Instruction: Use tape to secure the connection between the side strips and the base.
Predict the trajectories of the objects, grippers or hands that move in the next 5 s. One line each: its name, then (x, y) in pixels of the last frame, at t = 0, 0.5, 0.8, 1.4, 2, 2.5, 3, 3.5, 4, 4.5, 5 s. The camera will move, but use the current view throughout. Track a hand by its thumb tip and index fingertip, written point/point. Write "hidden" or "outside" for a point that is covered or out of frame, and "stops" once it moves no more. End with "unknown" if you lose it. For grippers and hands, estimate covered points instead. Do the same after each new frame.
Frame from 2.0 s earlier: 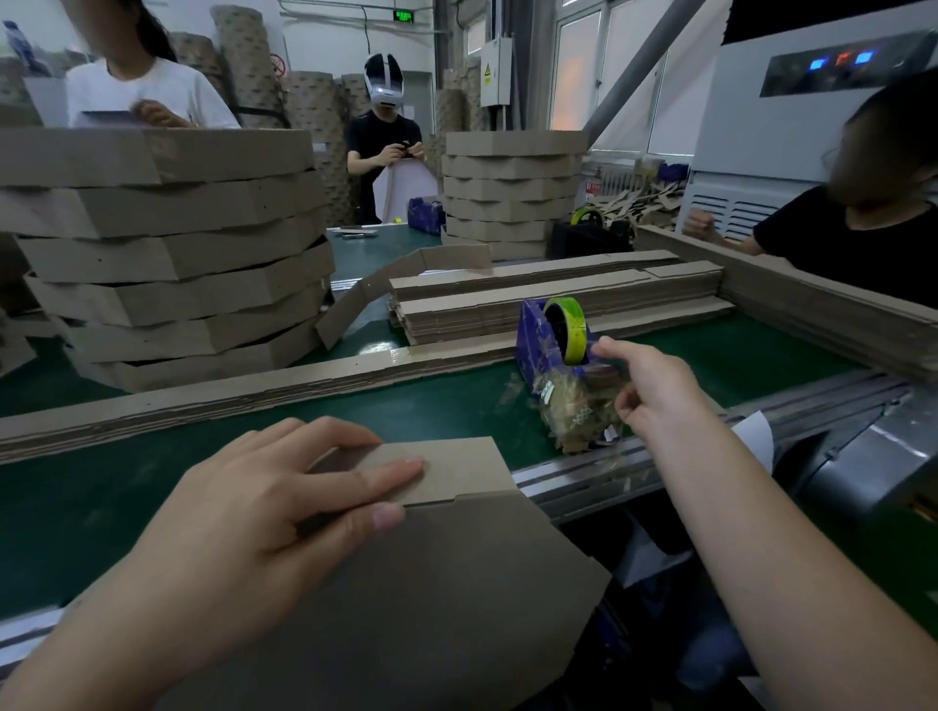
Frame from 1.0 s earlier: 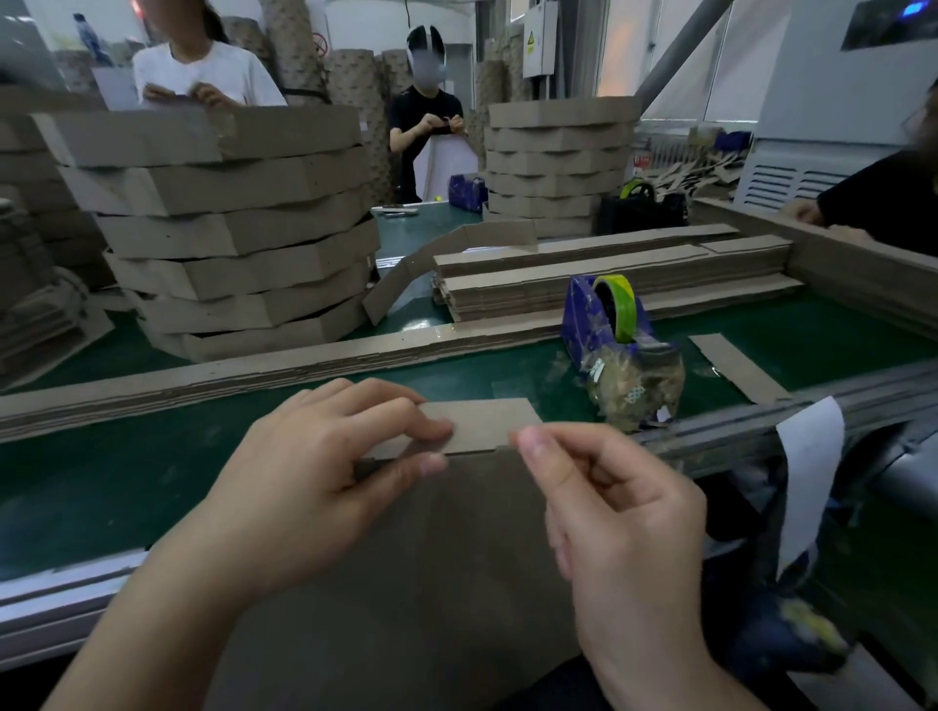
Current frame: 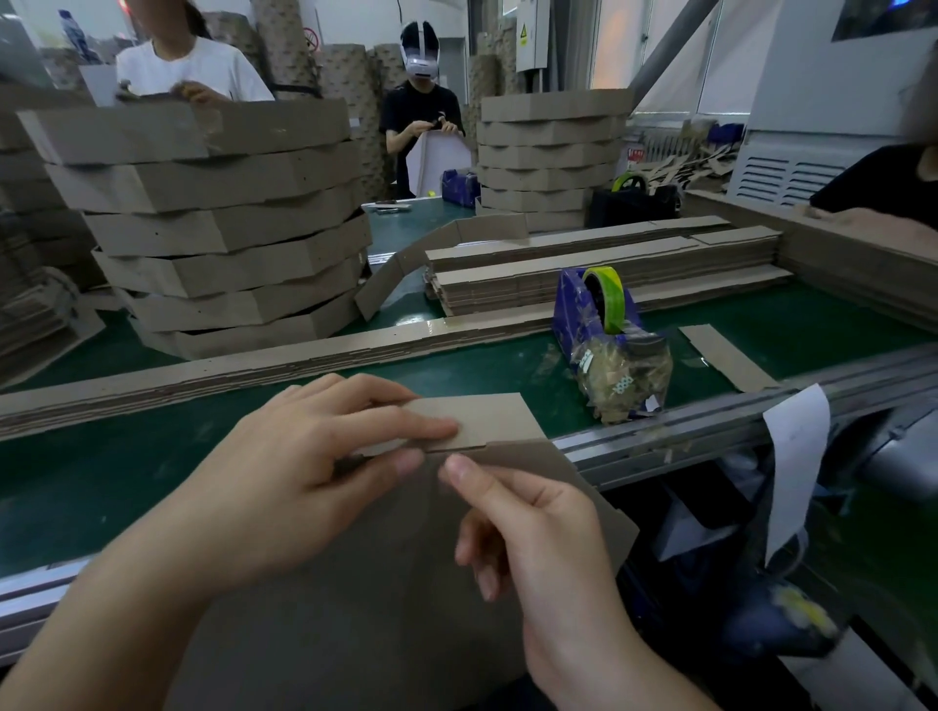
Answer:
polygonal cardboard base with side strip: (388, 557) (385, 568) (388, 568) (393, 556) (411, 543) (411, 533) (394, 538) (395, 537) (396, 547) (399, 542) (400, 529)
left hand: (422, 449)/(465, 428) (466, 431)/(449, 437) (460, 427)/(444, 429) (429, 508)/(445, 418) (407, 459)/(415, 385) (323, 495)/(341, 413) (438, 464)/(462, 420) (428, 465)/(452, 427) (438, 461)/(464, 423) (443, 459)/(464, 426) (442, 451)/(465, 418)
right hand: (452, 461)/(427, 480) (449, 459)/(434, 481) (464, 460)/(446, 516) (489, 383)/(486, 431) (517, 414)/(528, 455) (509, 411)/(487, 394) (464, 420)/(450, 401) (483, 406)/(452, 401) (654, 302)/(652, 317) (626, 321)/(622, 329) (659, 358)/(661, 360)

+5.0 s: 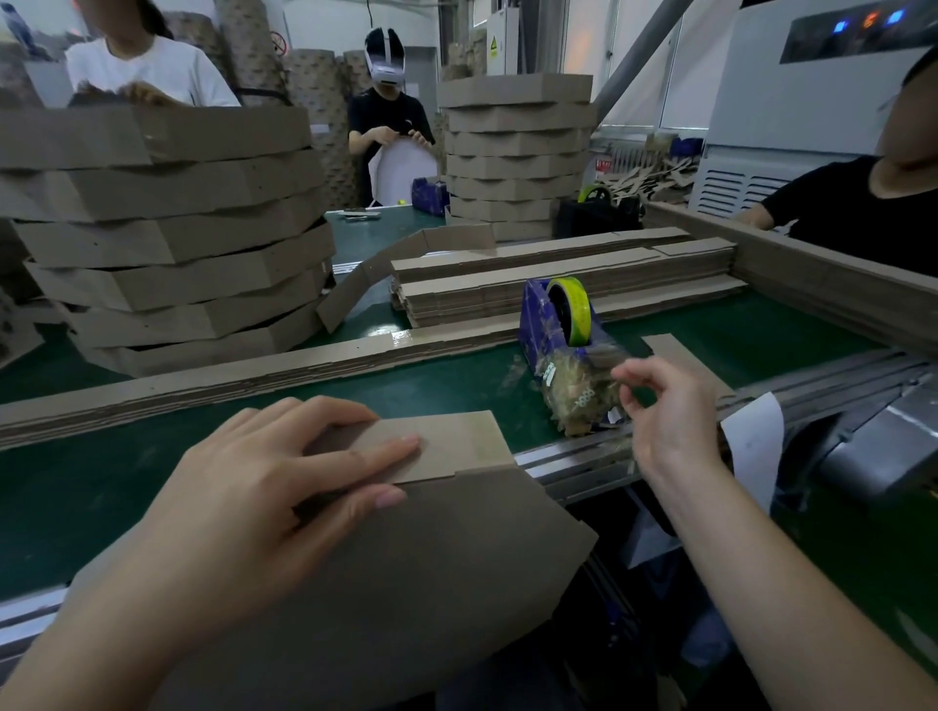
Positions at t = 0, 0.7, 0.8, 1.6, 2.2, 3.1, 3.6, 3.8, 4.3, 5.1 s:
polygonal cardboard base with side strip: (344, 564) (342, 575) (344, 577) (332, 590) (328, 583) (340, 587) (357, 578) (365, 585) (357, 589) (372, 597)
left hand: (389, 480)/(418, 441) (387, 483)/(390, 467) (383, 485)/(393, 468) (377, 473)/(419, 462) (419, 478)/(390, 487) (373, 534)/(380, 447) (370, 514)/(377, 423) (339, 526)/(350, 429) (261, 540)/(278, 444) (397, 509)/(431, 454)
right hand: (619, 371)/(620, 373) (489, 468)/(464, 488) (417, 509)/(393, 517) (393, 508)/(375, 530) (400, 509)/(375, 550) (445, 414)/(431, 440) (456, 426)/(434, 458) (434, 458)/(443, 498) (471, 414)/(446, 411) (470, 440)/(440, 431)

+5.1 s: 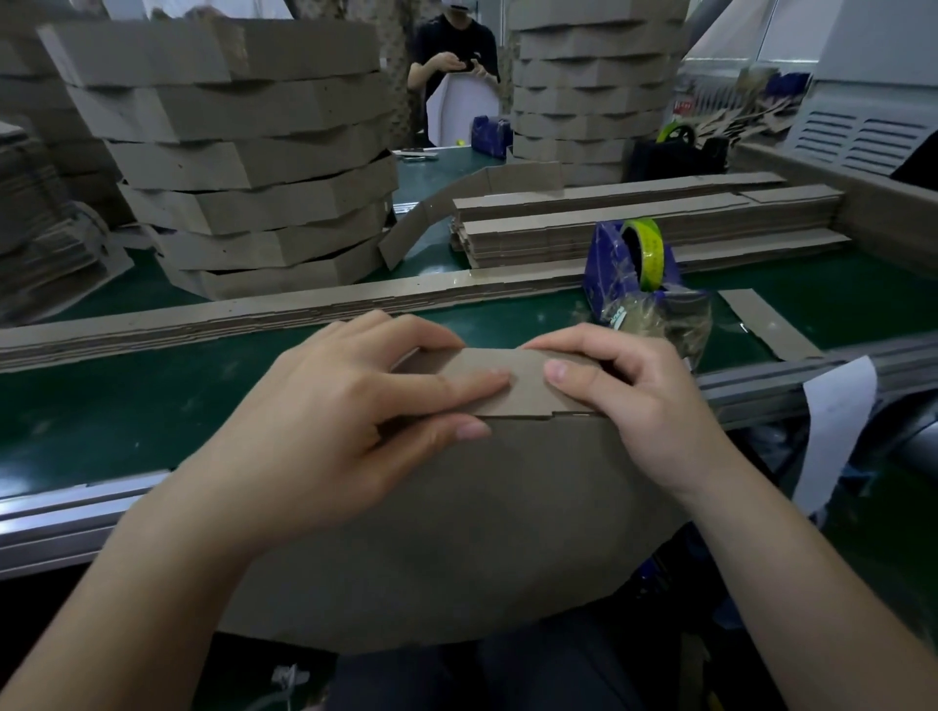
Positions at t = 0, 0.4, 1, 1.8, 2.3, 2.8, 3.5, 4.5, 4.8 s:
polygonal cardboard base with side strip: (447, 501) (445, 499) (443, 499) (441, 500) (439, 497) (435, 500) (430, 502) (428, 500) (412, 502)
left hand: (479, 419)/(509, 375) (474, 411)/(506, 374) (470, 397)/(500, 360) (479, 400)/(510, 362) (478, 396)/(501, 357) (474, 392)/(480, 380) (465, 389)/(505, 374) (501, 418)/(492, 382) (534, 418)/(506, 364)
right hand: (548, 366)/(515, 356) (541, 363)/(512, 358) (598, 296)/(580, 288) (686, 262)/(687, 272) (702, 341)/(705, 362) (490, 404)/(482, 420) (486, 403)/(465, 427) (581, 341)/(562, 326) (533, 339)/(510, 356)

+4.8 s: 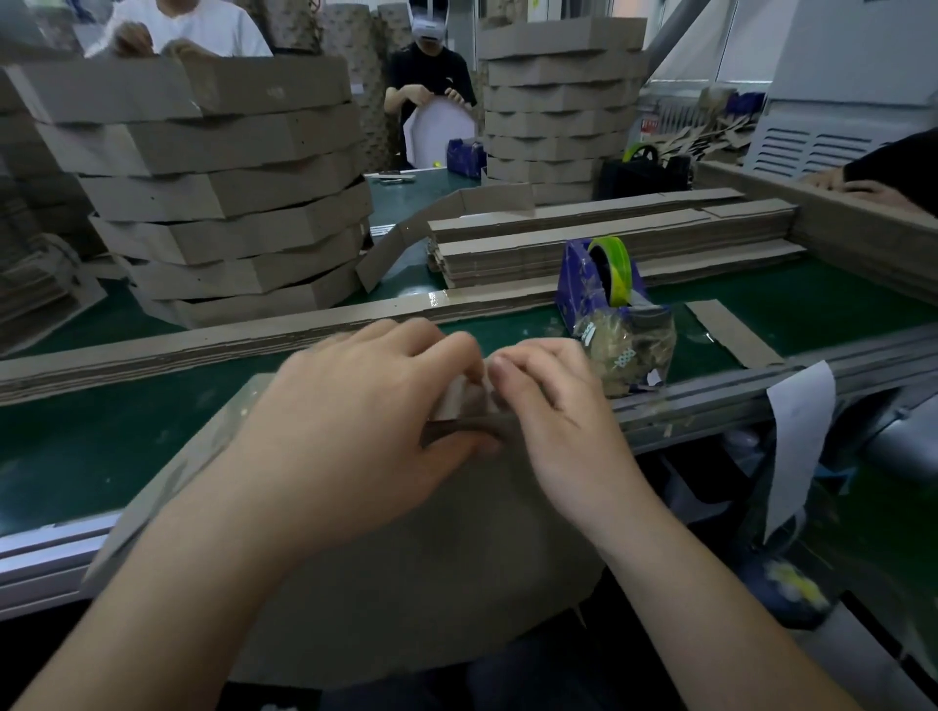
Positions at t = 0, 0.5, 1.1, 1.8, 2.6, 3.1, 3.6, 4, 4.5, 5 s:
polygonal cardboard base with side strip: (384, 528) (419, 508) (401, 519) (397, 523) (394, 512) (397, 504) (394, 506) (395, 511) stops
left hand: (500, 439)/(474, 387) (414, 433)/(434, 358) (300, 467)/(339, 399) (408, 430)/(450, 403) (440, 424)/(468, 398) (446, 424)/(473, 398) (442, 416)/(467, 390) (445, 409)/(453, 402) (427, 410)/(449, 396) (431, 410)/(478, 395)
right hand: (498, 362)/(478, 379) (533, 370)/(530, 407) (479, 392)/(464, 378) (474, 395)/(460, 379) (650, 273)/(646, 287) (642, 285)/(646, 293) (671, 340)/(673, 360) (562, 376)/(546, 384) (459, 404)/(442, 436) (467, 424)/(435, 452)

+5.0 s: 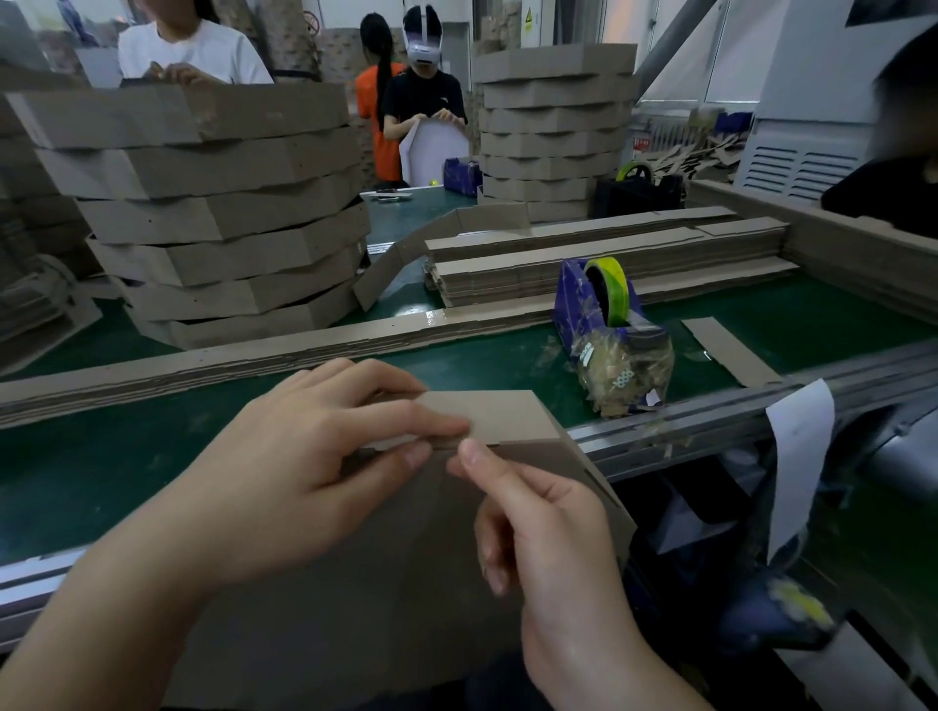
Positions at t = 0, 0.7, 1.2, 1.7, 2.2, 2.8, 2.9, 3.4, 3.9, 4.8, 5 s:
polygonal cardboard base with side strip: (388, 551) (375, 541) (382, 548) (382, 534) (389, 544) (396, 523) (397, 522) (399, 518) (384, 533) (381, 543) (380, 543)
left hand: (430, 440)/(477, 423) (469, 431)/(448, 441) (423, 508)/(431, 428) (360, 444)/(383, 371) (450, 455)/(485, 423) (452, 451)/(481, 428) (455, 450)/(484, 425) (452, 444)/(482, 422) (450, 436)/(474, 413) (431, 441)/(456, 420) (433, 441)/(458, 409)
right hand: (466, 454)/(434, 482) (462, 488)/(449, 541) (525, 397)/(513, 424) (556, 372)/(552, 409) (498, 388)/(515, 427) (649, 304)/(640, 327) (633, 306)/(635, 325) (658, 338)/(656, 340) (674, 363)/(670, 382) (456, 428)/(433, 464) (457, 431)/(433, 476)

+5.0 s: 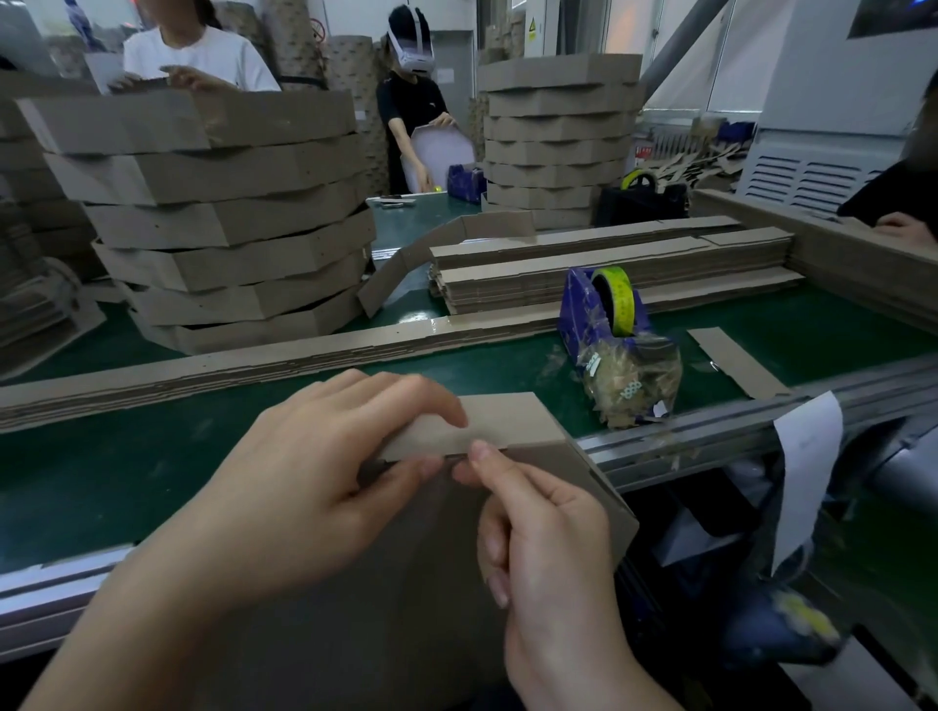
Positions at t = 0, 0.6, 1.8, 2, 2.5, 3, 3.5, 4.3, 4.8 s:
polygonal cardboard base with side strip: (388, 560) (370, 565) (359, 559) (385, 551) (392, 564) (388, 561) (389, 557) (390, 549) (397, 551)
left hand: (442, 456)/(467, 423) (482, 435)/(448, 443) (482, 459)/(481, 378) (406, 439)/(427, 373) (428, 453)/(457, 428) (420, 461)/(454, 427) (426, 462)/(459, 431) (435, 469)/(475, 430) (447, 467)/(484, 434)
right hand: (465, 444)/(441, 489) (436, 487)/(416, 490) (514, 386)/(502, 420) (540, 376)/(524, 397) (493, 407)/(482, 407) (501, 391)/(489, 420) (501, 374)/(483, 410) (576, 330)/(557, 330) (641, 322)/(638, 332)

